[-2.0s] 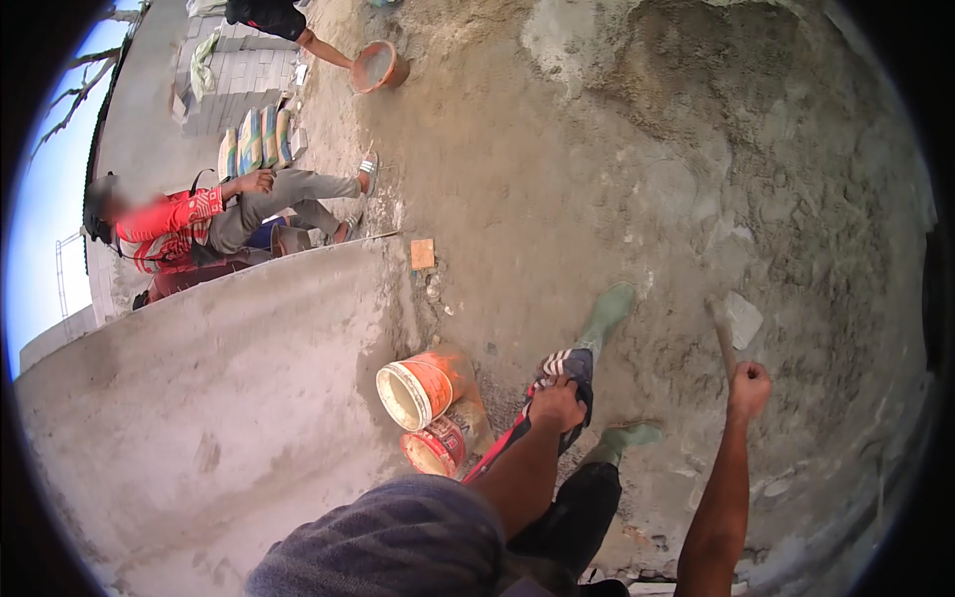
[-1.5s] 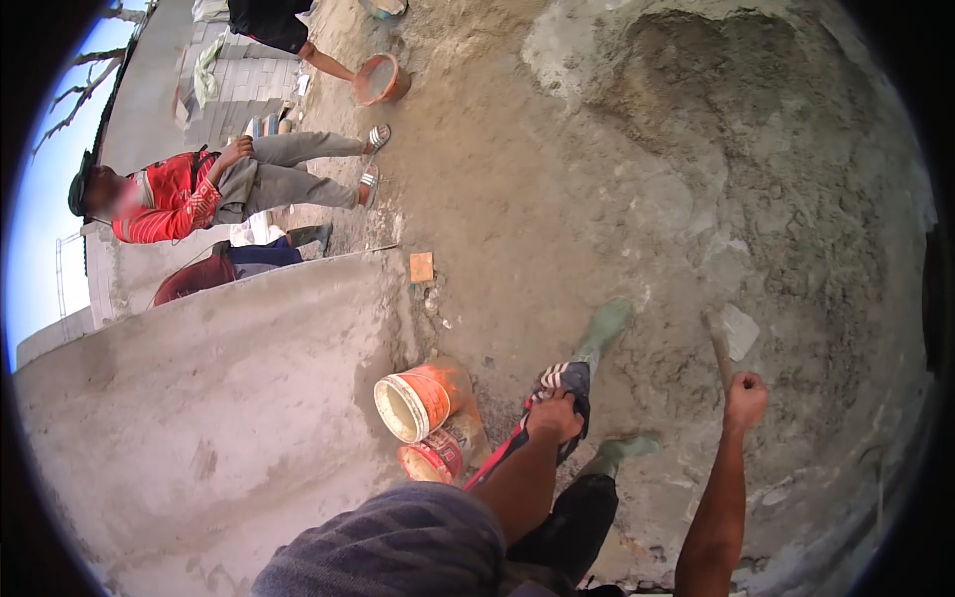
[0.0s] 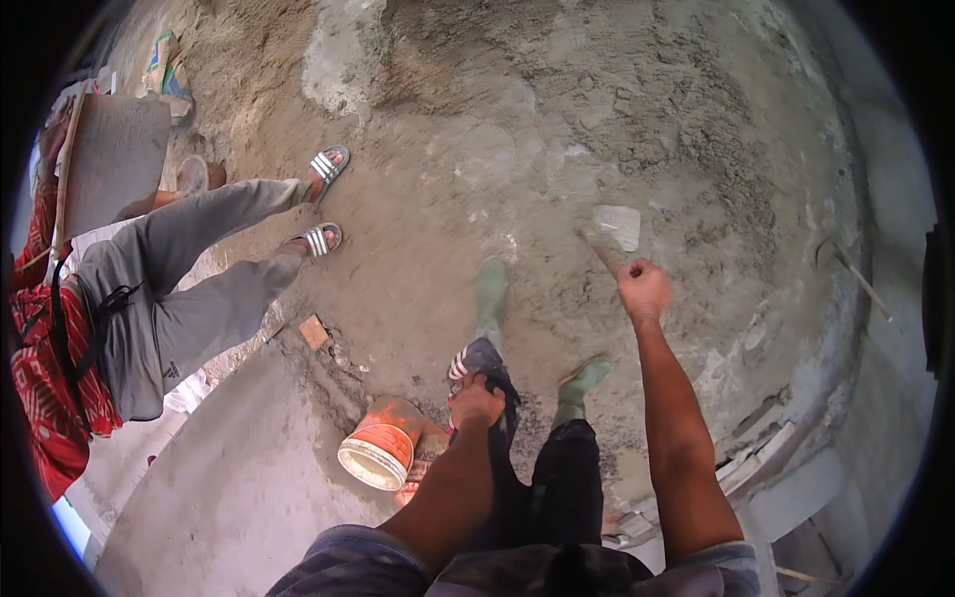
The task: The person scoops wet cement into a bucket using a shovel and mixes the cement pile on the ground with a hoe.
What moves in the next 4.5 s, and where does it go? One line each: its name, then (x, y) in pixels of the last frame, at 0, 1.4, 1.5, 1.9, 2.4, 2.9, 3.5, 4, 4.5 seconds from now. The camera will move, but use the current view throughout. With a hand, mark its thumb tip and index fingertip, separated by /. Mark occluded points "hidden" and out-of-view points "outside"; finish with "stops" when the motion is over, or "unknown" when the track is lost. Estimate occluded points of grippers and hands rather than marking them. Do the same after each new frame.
wooden-handled hoe: (609, 251) (631, 249) (632, 249) (631, 248) (611, 251) stops

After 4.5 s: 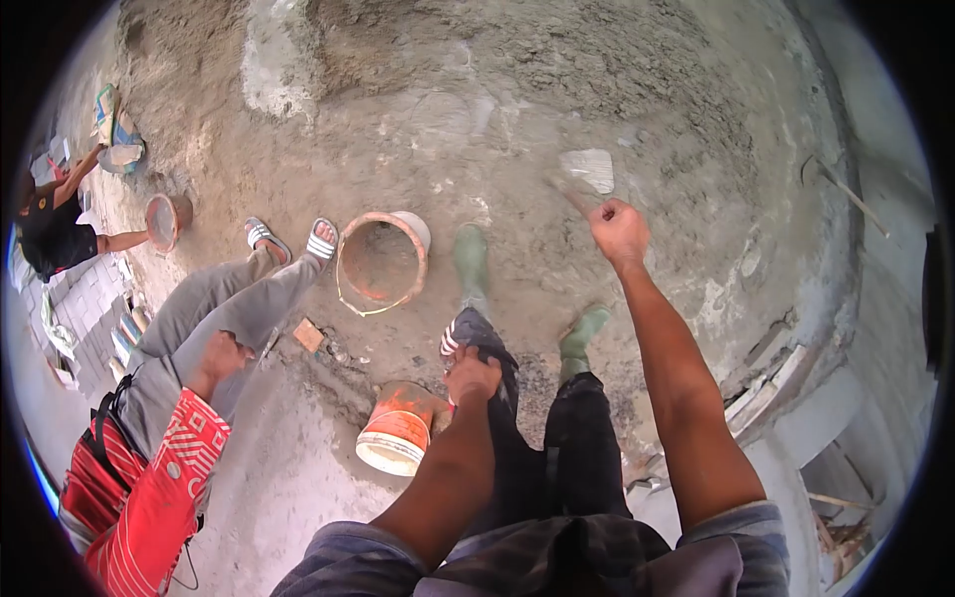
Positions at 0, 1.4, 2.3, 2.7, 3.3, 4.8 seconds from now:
wooden-handled hoe: (580, 199) (566, 203) (590, 193) (614, 186) (625, 191) (574, 199)

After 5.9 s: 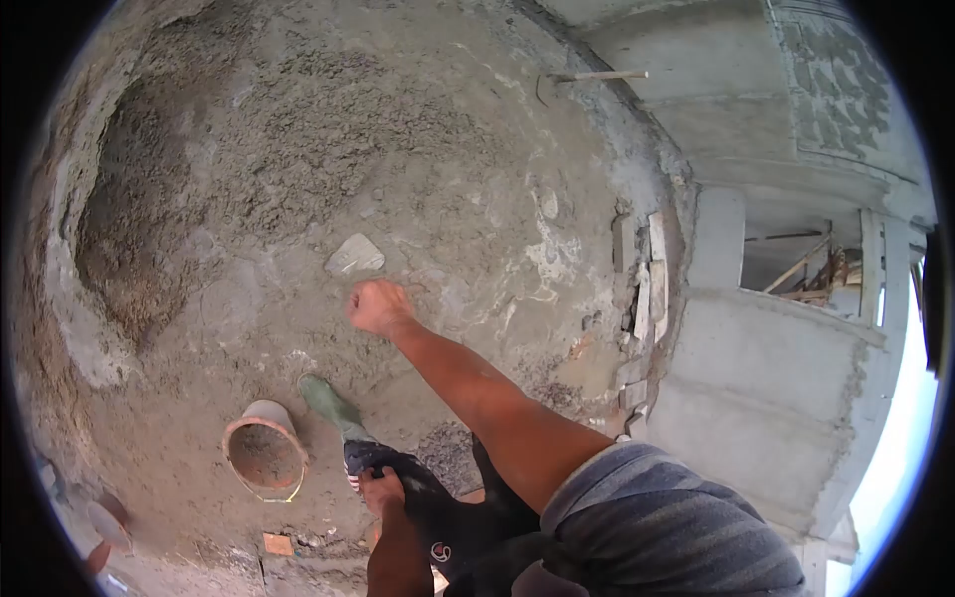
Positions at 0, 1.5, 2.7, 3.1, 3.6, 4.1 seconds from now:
wooden-handled hoe: (354, 275) (333, 311) (338, 313) (336, 311) (332, 309) (340, 309)
left hand: (386, 470)/(371, 471) (384, 473)/(369, 474) (384, 471)/(368, 472) (373, 469)/(357, 470) (358, 474)/(344, 477) (374, 471)/(361, 474)
right hand: (356, 305)/(360, 305) (352, 299)/(357, 295) (353, 302)/(357, 299) (355, 302)/(360, 299) (368, 293)/(374, 289) (368, 292)/(375, 287)

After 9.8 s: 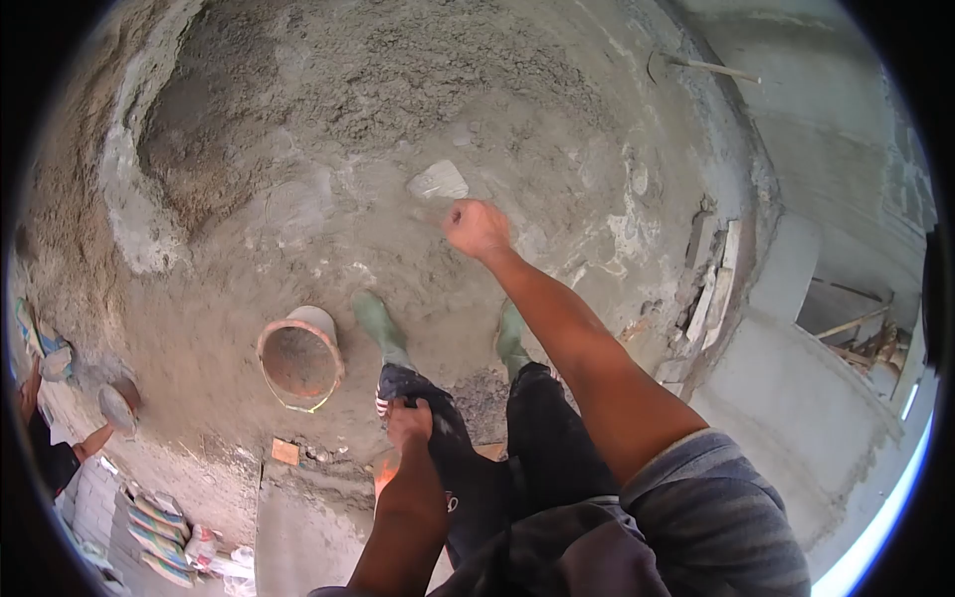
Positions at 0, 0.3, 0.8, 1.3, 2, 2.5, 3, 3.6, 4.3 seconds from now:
wooden-handled hoe: (436, 201) (457, 196) (484, 220) (484, 278) (507, 138) (486, 236) (499, 104) (486, 197) (435, 100)
left hand: (420, 403)/(403, 401) (414, 403)/(394, 403) (446, 388)/(417, 393) (485, 265)/(483, 277) (532, 98)/(511, 70) (501, 240)/(495, 247) (522, 109)/(493, 78) (500, 203)/(488, 207) (449, 91)/(420, 71)
right hand: (452, 220)/(455, 221) (455, 221)/(454, 220) (474, 268)/(474, 257) (526, 372)/(529, 352) (507, 136)/(503, 142) (499, 337)/(503, 333) (468, 158)/(473, 147) (491, 296)/(494, 291) (417, 129)/(419, 119)

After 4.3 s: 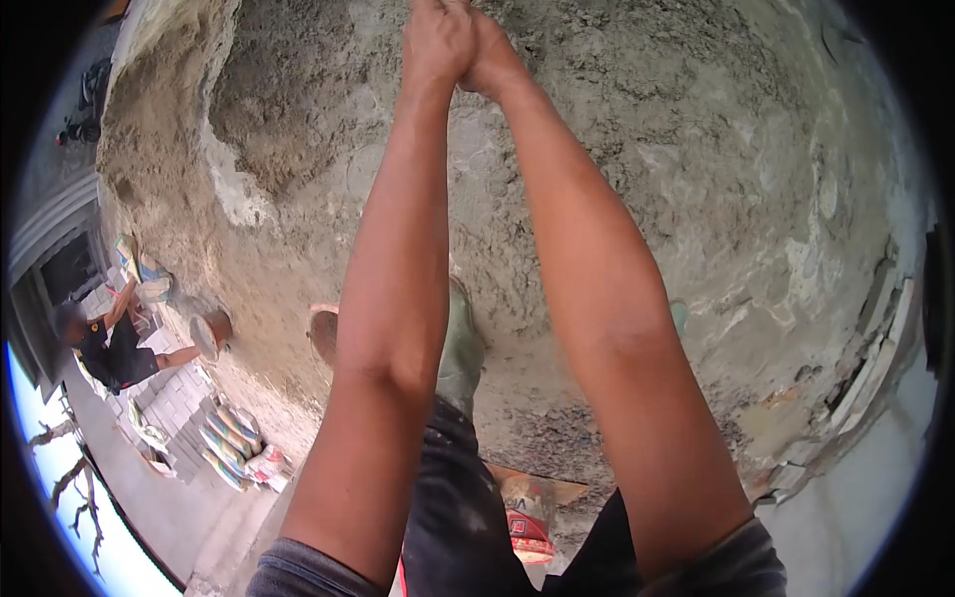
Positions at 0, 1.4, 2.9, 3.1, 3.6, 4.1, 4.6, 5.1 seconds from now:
wooden-handled hoe: (455, 7) (756, 58) (683, 130) (643, 261) (811, 218) (748, 206) (596, 271) (620, 297)
left hand: outside (770, 99)/(736, 71) (684, 190)/(652, 185) (674, 241)/(657, 253) (875, 220)/(854, 157) (747, 261)/(714, 257) (698, 362)/(676, 373) (629, 285)/(619, 282)
right hand: (432, 55)/(443, 42) (713, 89)/(711, 94) (643, 245)/(644, 241) (577, 441)/(593, 425) (733, 261)/(750, 253) (676, 329)/(685, 321) (566, 453)/(583, 436) (568, 452)/(578, 438)

